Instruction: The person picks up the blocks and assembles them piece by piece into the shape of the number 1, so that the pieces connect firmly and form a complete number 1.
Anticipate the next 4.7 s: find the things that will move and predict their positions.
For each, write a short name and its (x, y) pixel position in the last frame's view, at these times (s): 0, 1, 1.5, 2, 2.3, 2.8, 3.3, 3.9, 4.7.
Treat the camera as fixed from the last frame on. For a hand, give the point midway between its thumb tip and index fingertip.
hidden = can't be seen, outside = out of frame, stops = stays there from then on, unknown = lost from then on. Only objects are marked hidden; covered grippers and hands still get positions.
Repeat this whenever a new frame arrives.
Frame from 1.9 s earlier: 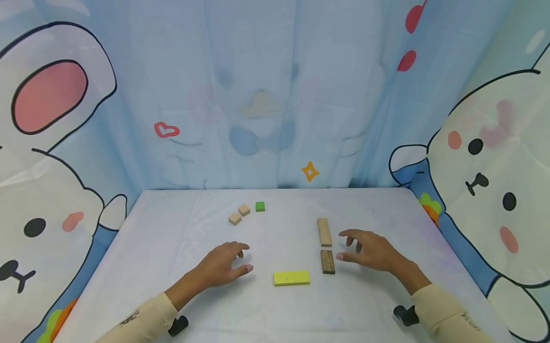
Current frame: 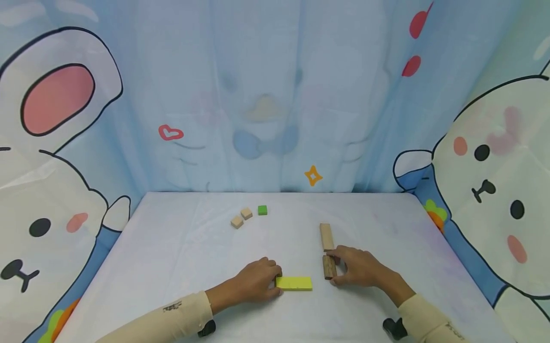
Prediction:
yellow rectangular block: (294, 283) (291, 275) (286, 274) stops
left hand: (297, 280) (294, 272) (289, 271) stops

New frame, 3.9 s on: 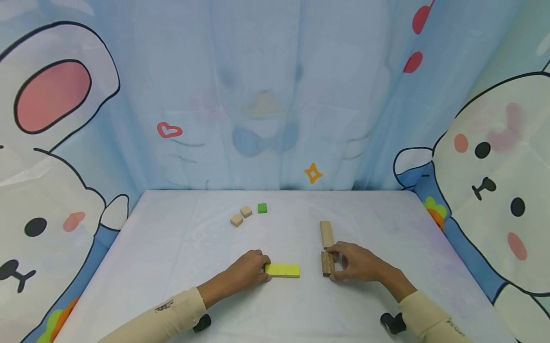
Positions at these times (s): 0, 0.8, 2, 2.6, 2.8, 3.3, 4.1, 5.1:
dark brown wooden block: (327, 264) (323, 257) (308, 249) (301, 248) (299, 248) (294, 248) (287, 251) (283, 252)
right hand: (341, 260) (337, 255) (324, 247) (317, 247) (314, 247) (310, 246) (302, 249) (298, 249)

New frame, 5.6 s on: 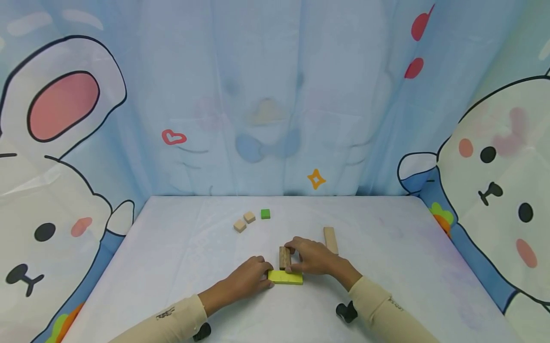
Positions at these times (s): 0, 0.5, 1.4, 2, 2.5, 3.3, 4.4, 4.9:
right hand: (300, 256) (299, 257) (299, 258) (299, 258) (305, 253) (325, 247) (339, 239) (342, 239)

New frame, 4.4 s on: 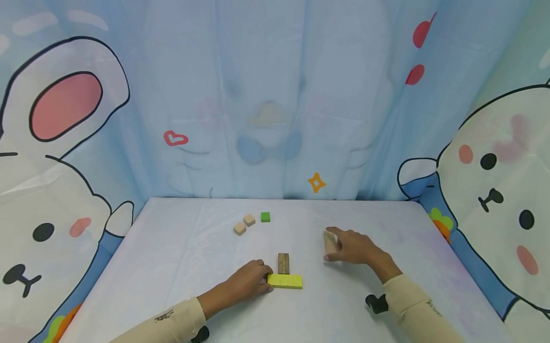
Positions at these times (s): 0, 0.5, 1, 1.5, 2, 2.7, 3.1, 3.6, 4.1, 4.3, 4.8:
long light wooden block: (330, 244) (330, 244) (331, 244) (331, 245) (330, 244) (331, 245) (331, 244) (325, 241) (320, 240) (318, 239) (310, 239)
right hand: (339, 243) (342, 242) (341, 242) (343, 244) (343, 243) (343, 243) (342, 243) (338, 240) (333, 239) (331, 239) (324, 237)

